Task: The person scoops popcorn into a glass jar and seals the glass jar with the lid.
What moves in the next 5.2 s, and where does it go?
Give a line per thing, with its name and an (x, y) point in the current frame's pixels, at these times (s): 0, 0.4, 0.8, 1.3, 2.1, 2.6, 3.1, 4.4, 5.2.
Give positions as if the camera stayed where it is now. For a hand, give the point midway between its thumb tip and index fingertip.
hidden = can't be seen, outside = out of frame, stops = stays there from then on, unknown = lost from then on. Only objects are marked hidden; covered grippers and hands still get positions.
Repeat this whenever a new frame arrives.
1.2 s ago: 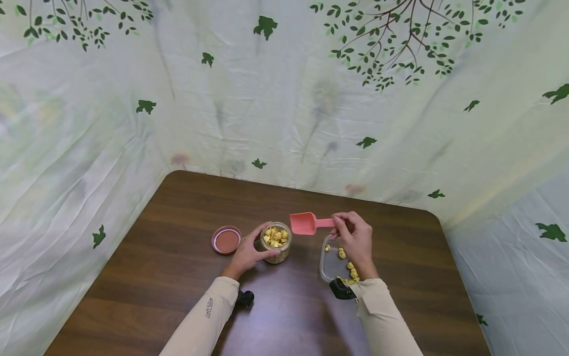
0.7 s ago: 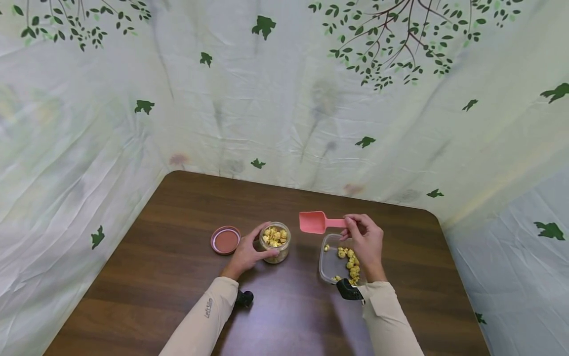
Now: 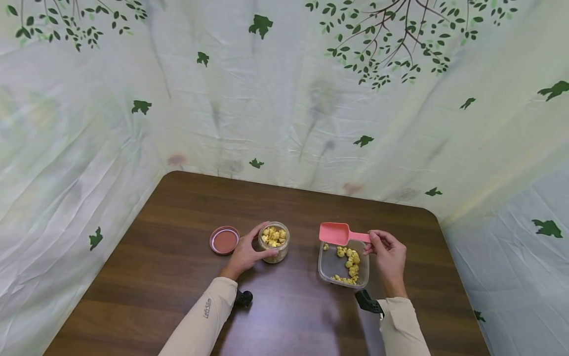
pink plastic scoop: (339, 234) (346, 246) (348, 259) (346, 262) stops
right hand: (361, 232) (369, 245) (369, 257) (366, 261) (366, 260) (370, 256) (369, 245) (291, 229) (272, 234)

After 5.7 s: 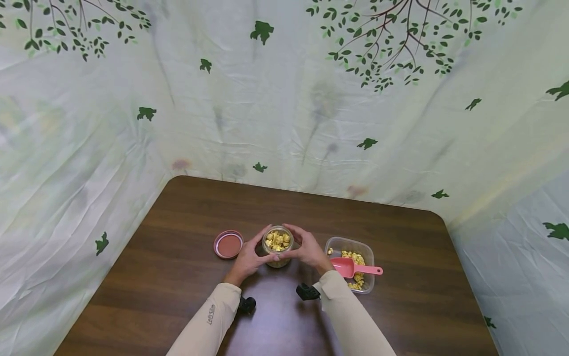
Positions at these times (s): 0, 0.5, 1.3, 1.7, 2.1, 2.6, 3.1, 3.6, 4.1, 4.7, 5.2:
left hand: (267, 240) (267, 240) (253, 238) (235, 235) (222, 235) (217, 239) (220, 242) (222, 245) (222, 244) (219, 243) (222, 236)

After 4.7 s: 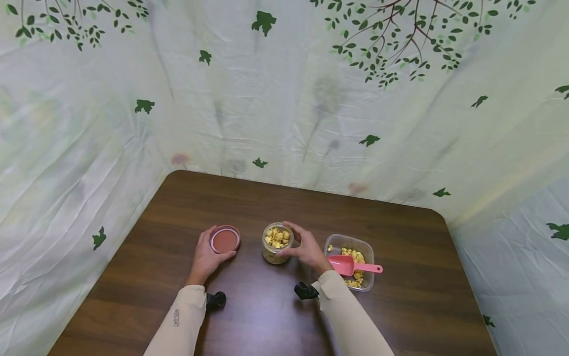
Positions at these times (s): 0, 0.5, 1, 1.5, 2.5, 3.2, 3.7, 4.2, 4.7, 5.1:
round reddish-pink jar lid: (225, 239) (228, 233) (233, 229) (237, 228) (242, 225) (244, 221) (250, 218) (258, 217) (269, 221) (272, 225)
left hand: (218, 239) (221, 233) (225, 228) (231, 228) (233, 226) (237, 217) (242, 216) (254, 216) (263, 222) (269, 224)

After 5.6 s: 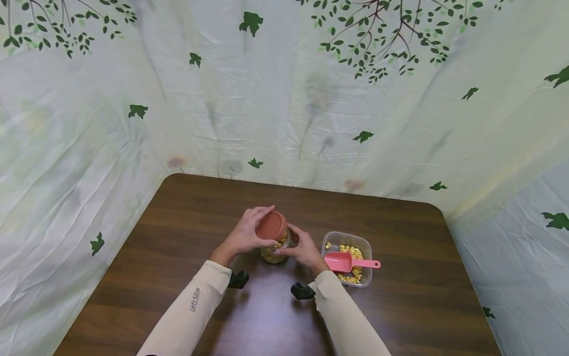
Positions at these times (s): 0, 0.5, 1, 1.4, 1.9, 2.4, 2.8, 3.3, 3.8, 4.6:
right hand: (269, 237) (270, 237) (271, 236) (273, 236) (276, 236) (287, 233) (291, 233) (291, 232) (289, 234) (278, 231)

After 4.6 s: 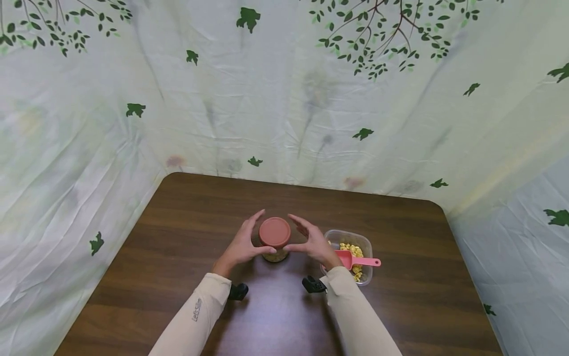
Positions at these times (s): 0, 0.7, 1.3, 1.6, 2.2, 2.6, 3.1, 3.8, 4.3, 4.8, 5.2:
left hand: (263, 229) (263, 239) stops

